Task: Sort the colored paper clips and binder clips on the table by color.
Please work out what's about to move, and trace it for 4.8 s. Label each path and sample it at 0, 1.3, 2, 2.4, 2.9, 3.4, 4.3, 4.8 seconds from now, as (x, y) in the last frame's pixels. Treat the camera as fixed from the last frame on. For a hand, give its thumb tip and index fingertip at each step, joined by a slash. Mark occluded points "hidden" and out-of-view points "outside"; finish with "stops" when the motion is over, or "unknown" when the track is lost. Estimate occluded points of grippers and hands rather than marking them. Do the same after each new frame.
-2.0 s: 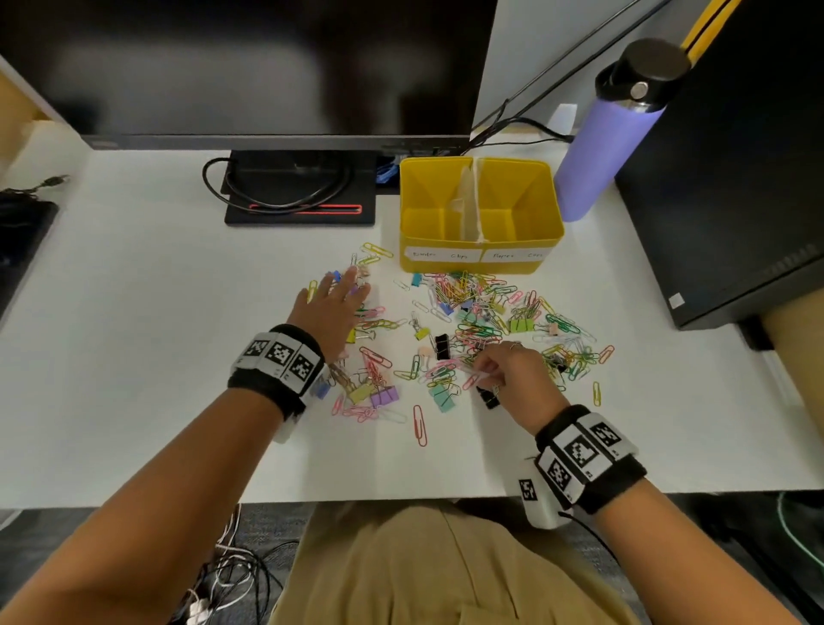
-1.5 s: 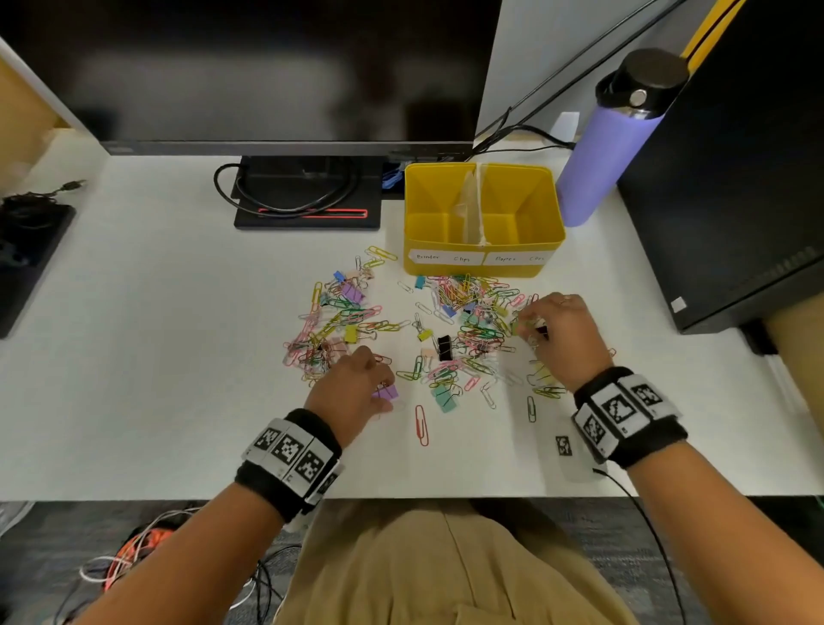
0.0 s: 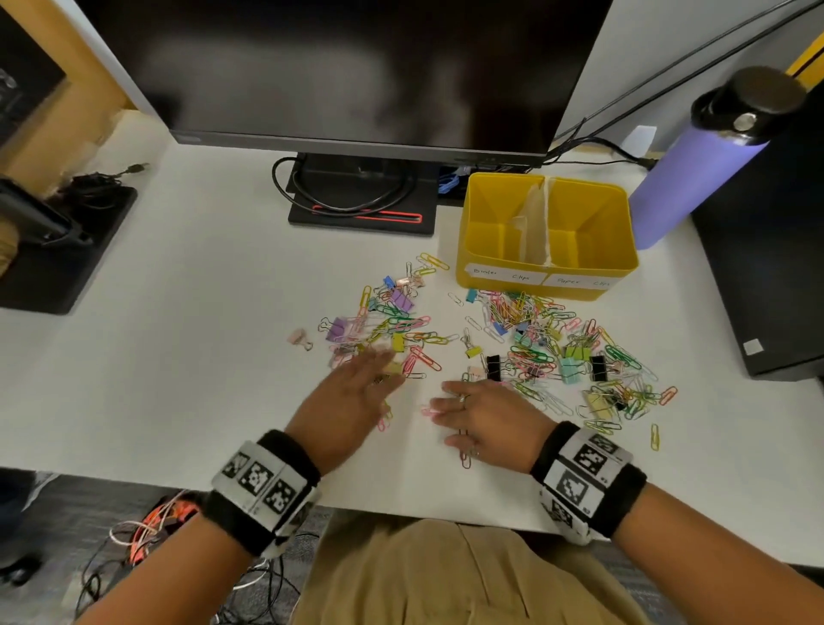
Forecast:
bunch of mostly green paper clips: hidden hidden hidden (419, 395) (454, 402) (444, 418) (497, 286) (575, 243)
left hand: (381, 406)/(394, 389) (354, 404)/(364, 373) (289, 410)/(298, 399) (378, 423)/(358, 380) (438, 406)/(417, 373) (453, 481)/(436, 389) (501, 284)/(504, 285) (588, 202)/(573, 212)
right hand: (452, 440)/(441, 433) (430, 353)/(391, 324) (358, 390)/(325, 366) (443, 384)/(410, 345) (535, 424)/(493, 389) (478, 461)/(487, 386) (540, 361)/(540, 357) (600, 215)/(590, 217)

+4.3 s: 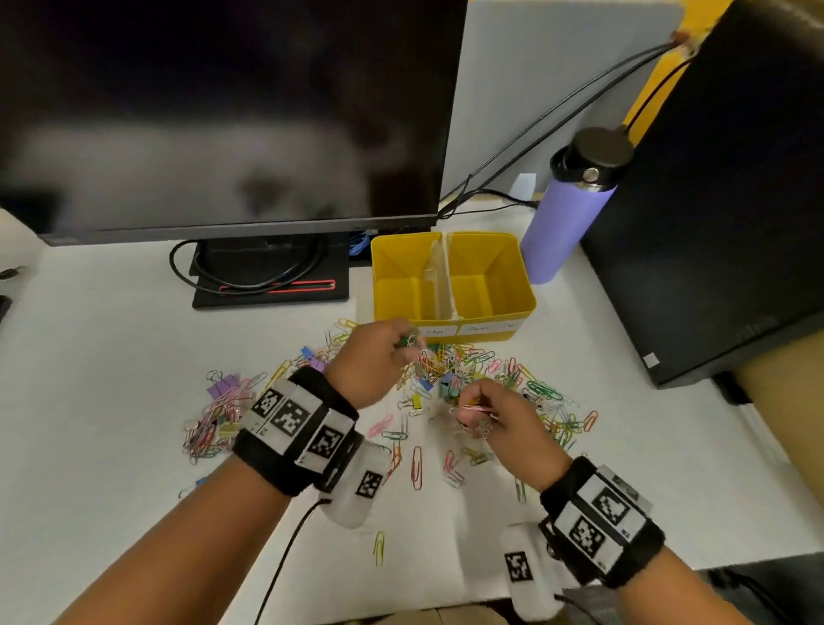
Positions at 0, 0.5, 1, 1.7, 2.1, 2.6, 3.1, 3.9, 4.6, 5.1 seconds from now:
purple binder clip: (223, 385) (223, 385) (223, 385) (223, 380) (208, 378) (146, 400) stops
lilac binder clip: (317, 363) (317, 363) (317, 363) (318, 367) (272, 333) (285, 333) stops
pale yellow binder clip: (231, 431) (231, 431) (231, 431) (231, 431) (231, 431) (230, 432) (211, 437) (146, 402) hidden hidden
pink binder clip: hidden hidden hidden hidden hidden (267, 413) (272, 413) (242, 332) stops
bunch of mostly green paper clips: (412, 344) (481, 288) (476, 300) stops
left hand: (412, 345)/(417, 344) (481, 254)/(473, 262) (297, 405)/(291, 372) (240, 399)/(221, 372) (204, 372)/(205, 373) (239, 450)/(242, 411) (216, 453)/(219, 437) (157, 403)/(185, 404) (222, 446)/(231, 401) (286, 380)/(291, 365)
right hand: (465, 413)/(459, 413) (496, 262)/(489, 264) (384, 378)/(370, 371) (326, 352)/(326, 355) (290, 318)/(286, 326) (271, 397)/(259, 395) (271, 406)/(275, 406) (220, 445)/(214, 420) (274, 395)/(266, 390) (317, 359)/(299, 349)

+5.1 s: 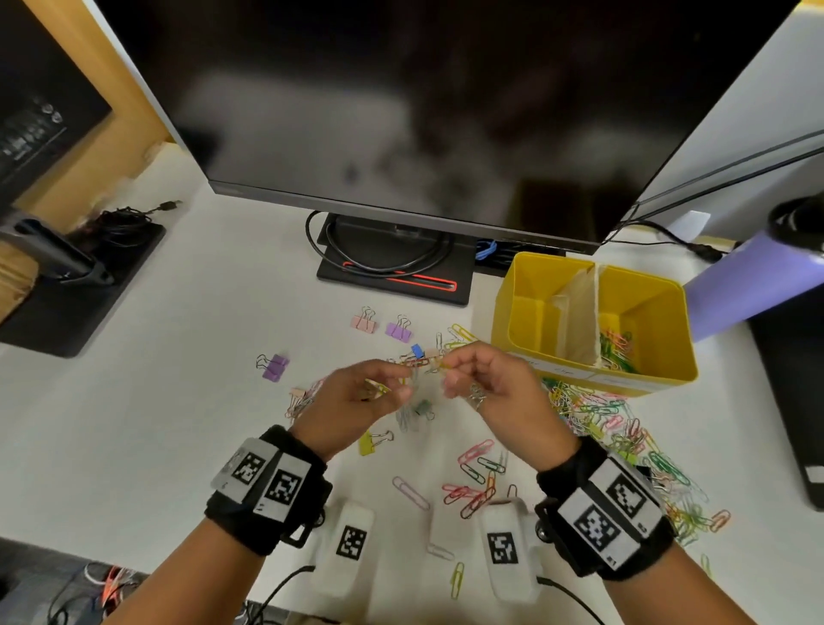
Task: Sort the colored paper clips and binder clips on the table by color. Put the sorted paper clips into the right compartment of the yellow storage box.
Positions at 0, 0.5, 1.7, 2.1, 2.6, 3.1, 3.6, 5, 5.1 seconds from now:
left hand: (406, 388)/(414, 374) (406, 366)/(399, 351) (289, 397)/(299, 385) (272, 390)/(277, 389) (295, 467)/(283, 461) (347, 480)/(337, 457) (410, 404)/(412, 364) (474, 603)/(437, 455) (482, 603)/(450, 466)
right hand: (447, 378)/(440, 369) (637, 356)/(620, 353) (374, 359)/(351, 351) (335, 425)/(316, 403) (316, 439)/(285, 409) (392, 456)/(365, 437) (458, 397)/(442, 403) (492, 558)/(483, 460) (492, 542)/(486, 466)

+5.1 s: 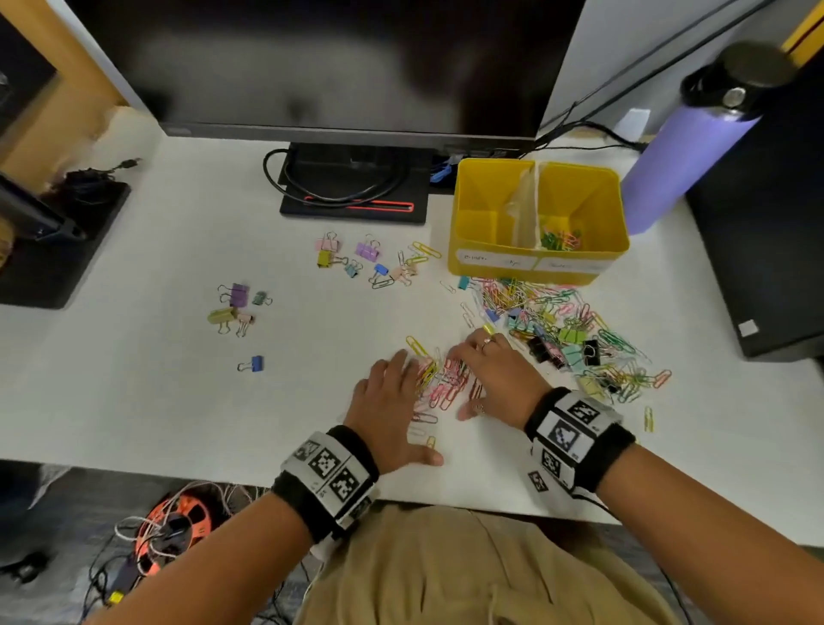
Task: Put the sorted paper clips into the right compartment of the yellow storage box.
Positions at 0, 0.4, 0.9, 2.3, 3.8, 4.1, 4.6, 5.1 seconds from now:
bunch of mostly pink paper clips: (440, 383) (447, 370) (508, 254) (561, 232) stops
bunch of yellow, white and pink paper clips: hidden hidden hidden hidden (431, 344) (410, 339) stops
left hand: (450, 461)/(417, 361) (418, 367)/(428, 345) (501, 249)/(503, 245) (351, 280)/(384, 258) (429, 358)/(432, 333) (431, 343)/(436, 333) (393, 313)/(389, 318) (395, 398)/(376, 307)
right hand: (458, 416)/(450, 357) (491, 374)/(478, 362) (534, 294)/(539, 290) (414, 276)/(412, 269) (451, 293)/(411, 267) (463, 316)/(420, 291) (481, 374)/(444, 340) (435, 338)/(420, 340)

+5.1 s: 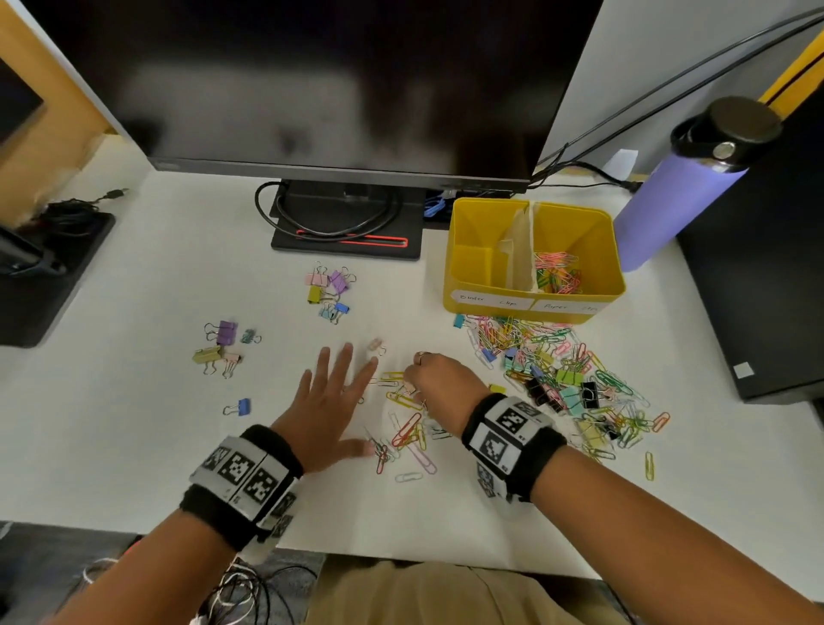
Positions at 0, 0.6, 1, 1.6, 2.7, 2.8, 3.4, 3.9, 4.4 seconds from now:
small peach binder clip: hidden (416, 346) (437, 353) stops
small yellow binder clip: hidden hidden (496, 388) (503, 396) (488, 357) stops
bunch of yellow, white and pink paper clips: (407, 423) (407, 423) (407, 423) (491, 455) (475, 444) (476, 435) (568, 387) (588, 257) (562, 271)
left hand: (390, 447)/(370, 350) (387, 437)/(362, 388) (435, 464)/(415, 377) (441, 462)/(439, 404) (453, 472)/(452, 404) (450, 436)/(452, 398) (480, 353)/(483, 352) (590, 242)/(572, 252) (462, 383)/(460, 323)
right hand: (430, 381)/(415, 381) (422, 356)/(426, 336) (496, 436)/(487, 399) (517, 403)/(500, 386) (469, 470)/(470, 416) (487, 441)/(477, 422) (549, 388)/(554, 394) (597, 251)/(595, 250) (552, 473)/(534, 430)

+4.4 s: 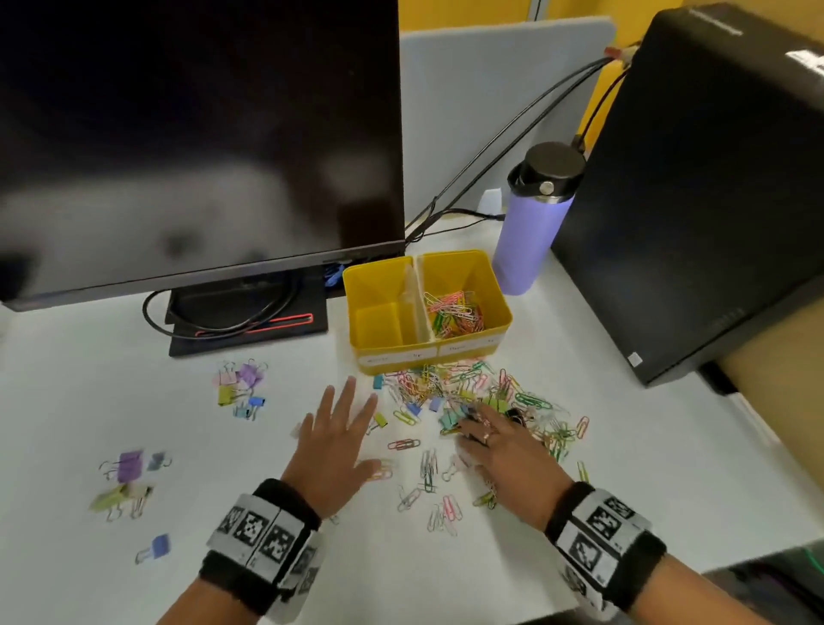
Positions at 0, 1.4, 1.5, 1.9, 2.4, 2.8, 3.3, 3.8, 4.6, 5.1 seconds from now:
mint green binder clip: (449, 419) (421, 449) (421, 451) (420, 449) (419, 435) (420, 429) (440, 431) (421, 421) (430, 472) (430, 477)
left hand: (387, 451)/(374, 389) (414, 454)/(428, 397) (416, 459)/(424, 394) (412, 455)/(403, 399) (419, 414)/(418, 381) (420, 410)/(414, 381) (431, 429)/(411, 394) (431, 425)/(402, 388) (441, 466)/(424, 406) (419, 445)/(409, 410)
right hand: (499, 513)/(473, 473) (489, 432)/(490, 434) (469, 426)/(462, 417) (438, 450)/(427, 426) (454, 422)/(446, 414) (461, 416)/(456, 418) (455, 418)/(454, 426) (451, 412)/(449, 422) (467, 448)/(463, 446) (453, 472)/(444, 485)

